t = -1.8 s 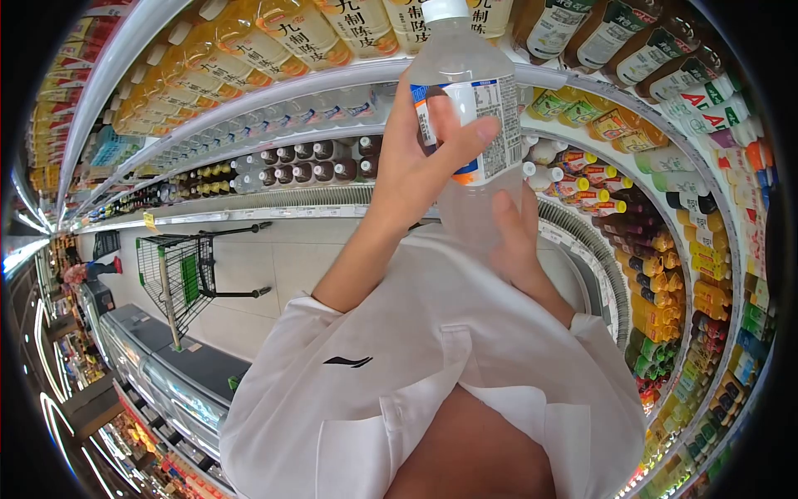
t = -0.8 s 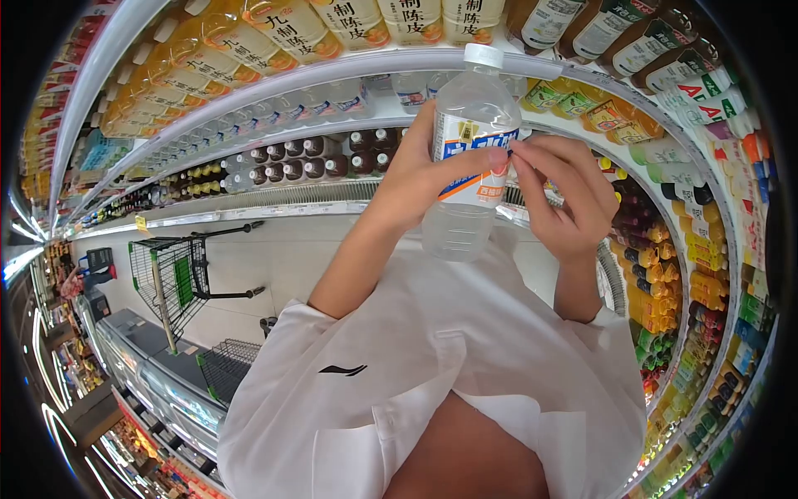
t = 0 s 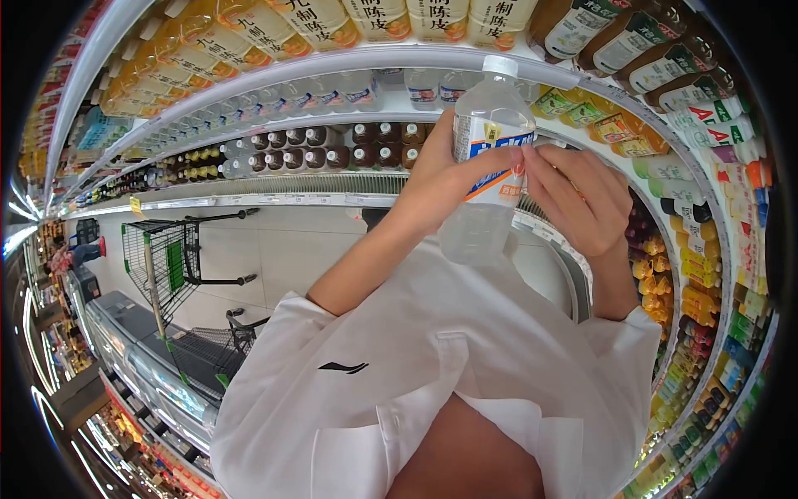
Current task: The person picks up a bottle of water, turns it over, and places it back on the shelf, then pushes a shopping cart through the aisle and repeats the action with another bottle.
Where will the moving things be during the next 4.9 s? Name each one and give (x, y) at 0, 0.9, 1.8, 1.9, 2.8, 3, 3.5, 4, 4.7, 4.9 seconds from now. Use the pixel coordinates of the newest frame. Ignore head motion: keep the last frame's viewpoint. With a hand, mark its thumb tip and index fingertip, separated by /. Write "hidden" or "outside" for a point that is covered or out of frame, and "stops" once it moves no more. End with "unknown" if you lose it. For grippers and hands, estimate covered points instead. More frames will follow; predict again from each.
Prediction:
clear drink bottle with blue and orange label: (489, 160) (503, 153) (509, 157) (509, 158) (516, 177) (518, 181) (509, 172) (506, 153) (523, 143) (524, 141)
left hand: (515, 153)/(493, 119) (528, 138)/(505, 108) (534, 137)/(514, 118) (533, 136)/(515, 118) (528, 135)/(529, 136) (530, 134)/(535, 142) (520, 125)/(533, 146) (517, 114)/(524, 127) (548, 128)/(522, 112) (551, 128)/(526, 109)
right hand: (537, 170)/(539, 149) (549, 165)/(554, 134) (560, 162)/(557, 132) (562, 163)/(558, 133) (555, 168)/(569, 161) (560, 166)/(567, 154) (588, 128)/(598, 119) (558, 167)/(577, 160) (549, 147)/(566, 133) (552, 152)/(567, 139)

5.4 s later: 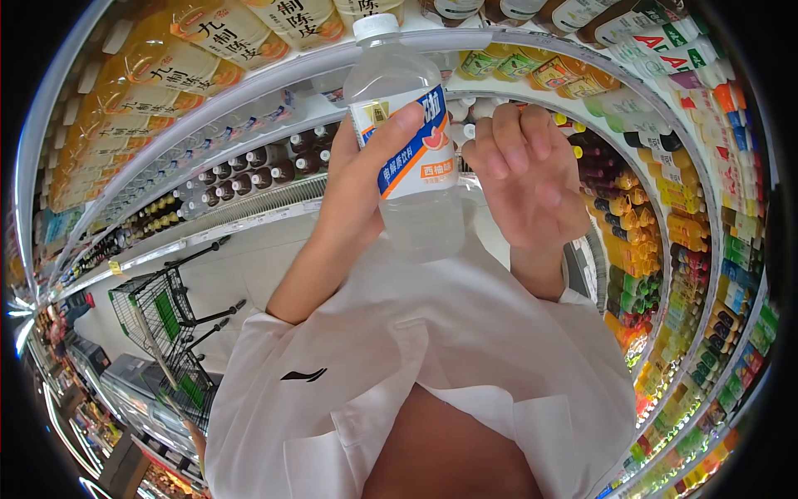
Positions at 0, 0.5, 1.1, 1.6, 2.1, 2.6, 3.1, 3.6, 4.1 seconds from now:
clear drink bottle with blue and orange label: (404, 140) (424, 147) (383, 168) (370, 184) (375, 194) (345, 164) (295, 165) (260, 142) (257, 116)
left hand: (412, 109)/(424, 99) (418, 110)/(427, 98) (422, 108)/(442, 109) (414, 103)/(440, 110) (399, 104)/(433, 111) (394, 174)/(351, 140) (335, 169)/(322, 131) (307, 146)/(294, 113) (287, 115)/(279, 92)
right hand: (543, 197)/(540, 150) (568, 207)/(555, 166) (554, 177)/(535, 167) (532, 180)/(518, 171) (528, 182)/(517, 176) (408, 143)/(404, 114) (341, 174)/(333, 143) (303, 149)/(302, 130) (285, 115)/(283, 94)

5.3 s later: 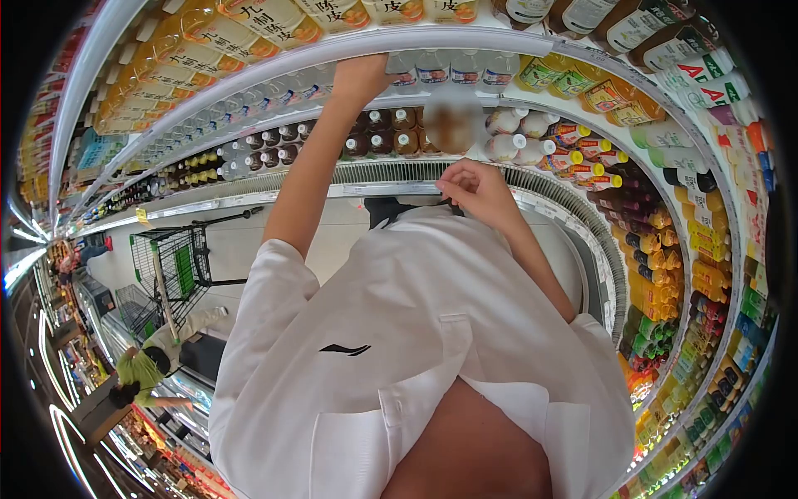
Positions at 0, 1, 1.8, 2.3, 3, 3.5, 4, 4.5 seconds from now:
clear drink bottle with portrait label: (399, 70) (411, 116) (441, 128) stops
left hand: (400, 77)/(389, 39) (409, 125)/(373, 71) (342, 58)/(391, 38) (339, 63)/(398, 39) (361, 63)/(398, 49) (358, 63)/(398, 46) (363, 63)/(400, 45) (354, 64)/(394, 37)
right hand: (441, 186)/(442, 183) (485, 116)/(469, 124) (490, 137)/(401, 150) (499, 150)/(403, 169) (498, 151)/(408, 171) (497, 152)/(411, 166) (495, 151)/(410, 165) (492, 149)/(408, 155)

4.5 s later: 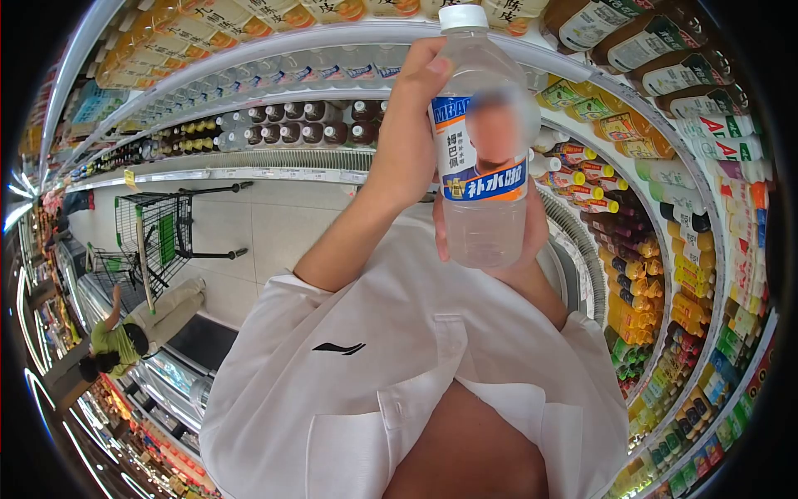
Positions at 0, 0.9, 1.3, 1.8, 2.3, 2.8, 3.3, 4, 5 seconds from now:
clear drink bottle with portrait label: (481, 142) (506, 127) (511, 122) (514, 120) (515, 122) (516, 124) (517, 126) (510, 109) (473, 142)
left hand: (427, 56)/(463, 37) (385, 50)/(412, 66) (402, 46)/(428, 71) (396, 35)/(435, 71) (417, 35)/(434, 32) (414, 43)/(443, 72) (420, 47)/(440, 80) (535, 132)/(480, 63) (464, 166)/(478, 121)
right hand: (533, 171)/(447, 160) (554, 164)/(477, 152) (557, 158)/(483, 140) (557, 156)/(487, 139) unknown

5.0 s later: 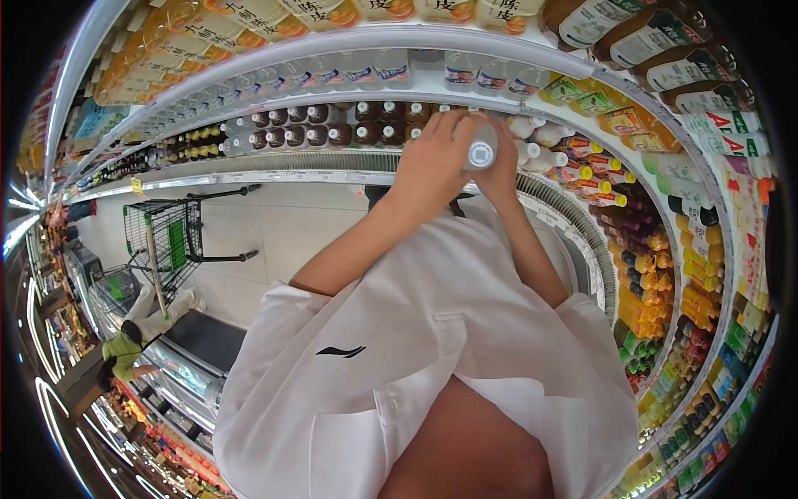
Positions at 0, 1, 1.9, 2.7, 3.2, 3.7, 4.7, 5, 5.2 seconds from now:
clear drink bottle with portrait label: (475, 145) (426, 64) (429, 66) (425, 69) hidden hidden hidden hidden hidden
clear drink bottle with portrait label: (459, 70) (459, 70) (459, 70) (459, 70) (459, 70) (462, 77) (493, 137) stops
left hand: (467, 170)/(479, 125) (432, 70)/(426, 30) (426, 74)/(420, 31) (409, 75)/(402, 37) (438, 71)/(435, 42) (456, 94)/(464, 64) (469, 62)/(472, 52) (466, 66)/(471, 51) (466, 68)/(472, 52)
right hand: (463, 147)/(474, 116) (464, 173)/(471, 168) (461, 193)/(467, 186) (457, 194)/(463, 185) (457, 195)/(464, 186) (459, 196)/(464, 187) (487, 218)/(472, 177) (489, 224)/(475, 176) (492, 226)/(478, 173)

